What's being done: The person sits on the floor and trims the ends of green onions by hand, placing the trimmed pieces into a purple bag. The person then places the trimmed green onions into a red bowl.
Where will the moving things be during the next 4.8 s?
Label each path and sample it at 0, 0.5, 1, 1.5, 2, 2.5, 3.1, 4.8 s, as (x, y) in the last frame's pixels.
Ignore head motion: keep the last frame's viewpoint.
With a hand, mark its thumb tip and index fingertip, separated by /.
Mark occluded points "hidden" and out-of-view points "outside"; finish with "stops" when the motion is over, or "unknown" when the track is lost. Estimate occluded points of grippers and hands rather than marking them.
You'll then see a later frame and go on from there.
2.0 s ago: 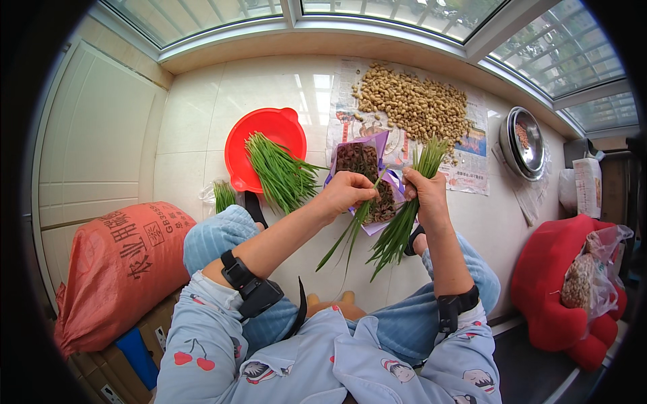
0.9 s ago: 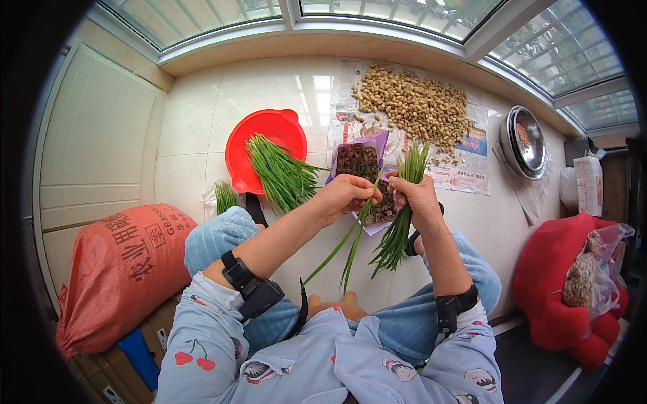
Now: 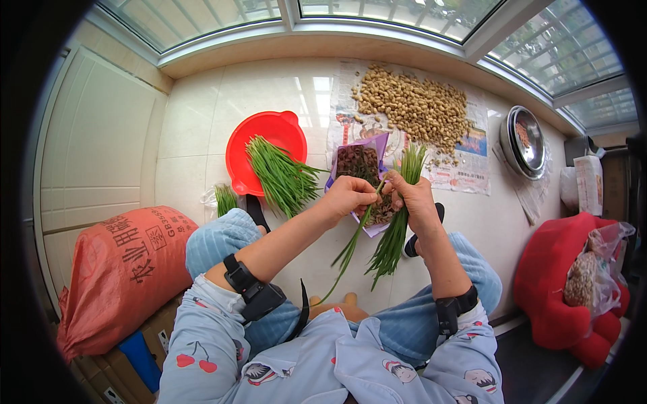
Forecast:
single green onion stalk: (362, 222) (375, 212) hidden hidden hidden hidden hidden hidden
left hand: (377, 197)/(376, 200) (375, 180)/(379, 179) (365, 164)/(366, 166) (361, 166)/(364, 168) (360, 168)/(365, 172) (361, 170)/(366, 172) (372, 179)/(370, 183) (364, 170)/(370, 173)
right hand: (388, 178)/(390, 184) (378, 190)/(377, 183) (375, 199)/(379, 200) stops

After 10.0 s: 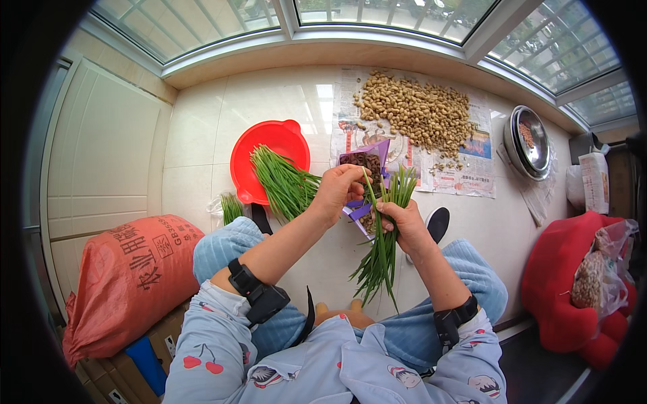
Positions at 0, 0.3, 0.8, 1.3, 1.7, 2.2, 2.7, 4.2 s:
bunch of green onions: (387, 228) (385, 228) (387, 229) (383, 231) (383, 231) (387, 231) (381, 232) (424, 210)
left hand: (359, 172)/(366, 173) (364, 178)/(369, 180) (356, 171)/(361, 176) (381, 197)/(381, 188) (378, 194)/(375, 188) (351, 177)/(350, 174) (384, 200)/(384, 192) (362, 186)/(363, 190)
right hand: (380, 204)/(379, 204) (376, 203)/(375, 203) (378, 204)/(376, 203) (372, 207)/(375, 207) (368, 211)/(371, 209) (380, 205)/(379, 204) (370, 211)/(373, 209) (473, 170)/(469, 167)

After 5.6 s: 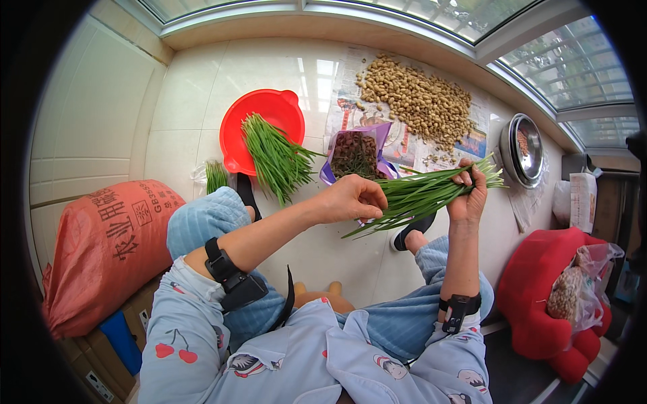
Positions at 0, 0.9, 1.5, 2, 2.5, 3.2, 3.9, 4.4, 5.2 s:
bunch of green onions: (425, 193) (390, 211) (361, 210) (361, 210) (385, 205) (403, 198) (413, 188) (419, 185) (421, 183)
left hand: (380, 216)/(383, 209) (386, 180)/(379, 160) (384, 209)/(395, 202) (381, 192)/(399, 196) (388, 208)/(396, 219) (367, 191)/(381, 215) (351, 178)/(352, 174) (366, 194)/(369, 186) (351, 184)/(357, 184)
right hand: (475, 166)/(469, 163) (402, 174)/(392, 172) (454, 148)/(438, 140) (434, 149)/(407, 145) (433, 157)/(428, 162) (461, 168)/(459, 175) (472, 172)/(470, 177) stops

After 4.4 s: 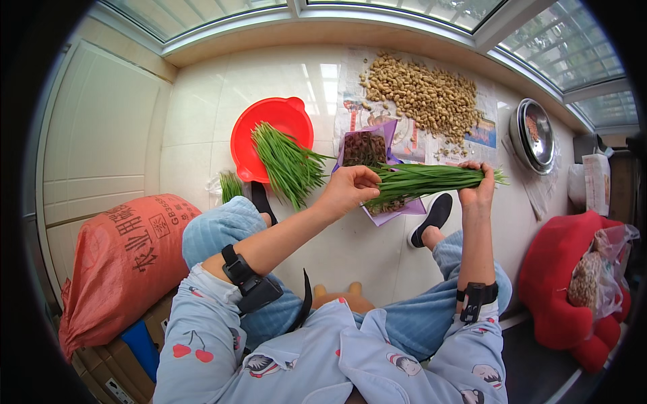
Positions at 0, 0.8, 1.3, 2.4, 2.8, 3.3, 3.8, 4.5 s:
bunch of green onions: (429, 180) (430, 177) (373, 205) (285, 159) (278, 159) (277, 162) (286, 154) (287, 150)
left hand: (376, 192)/(378, 184) (361, 183)/(367, 183) (393, 222)/(381, 175) (288, 161)/(270, 162) (269, 154)/(262, 150) (264, 149)/(245, 152) (298, 151)/(264, 153) (271, 123)/(260, 123)
right hand: (482, 163)/(479, 168) (480, 160)/(476, 165) (386, 162)/(384, 167) (369, 171)/(365, 171) (357, 171)/(352, 169) (453, 166)/(446, 159) (415, 172)/(409, 173) (419, 174)/(412, 171)

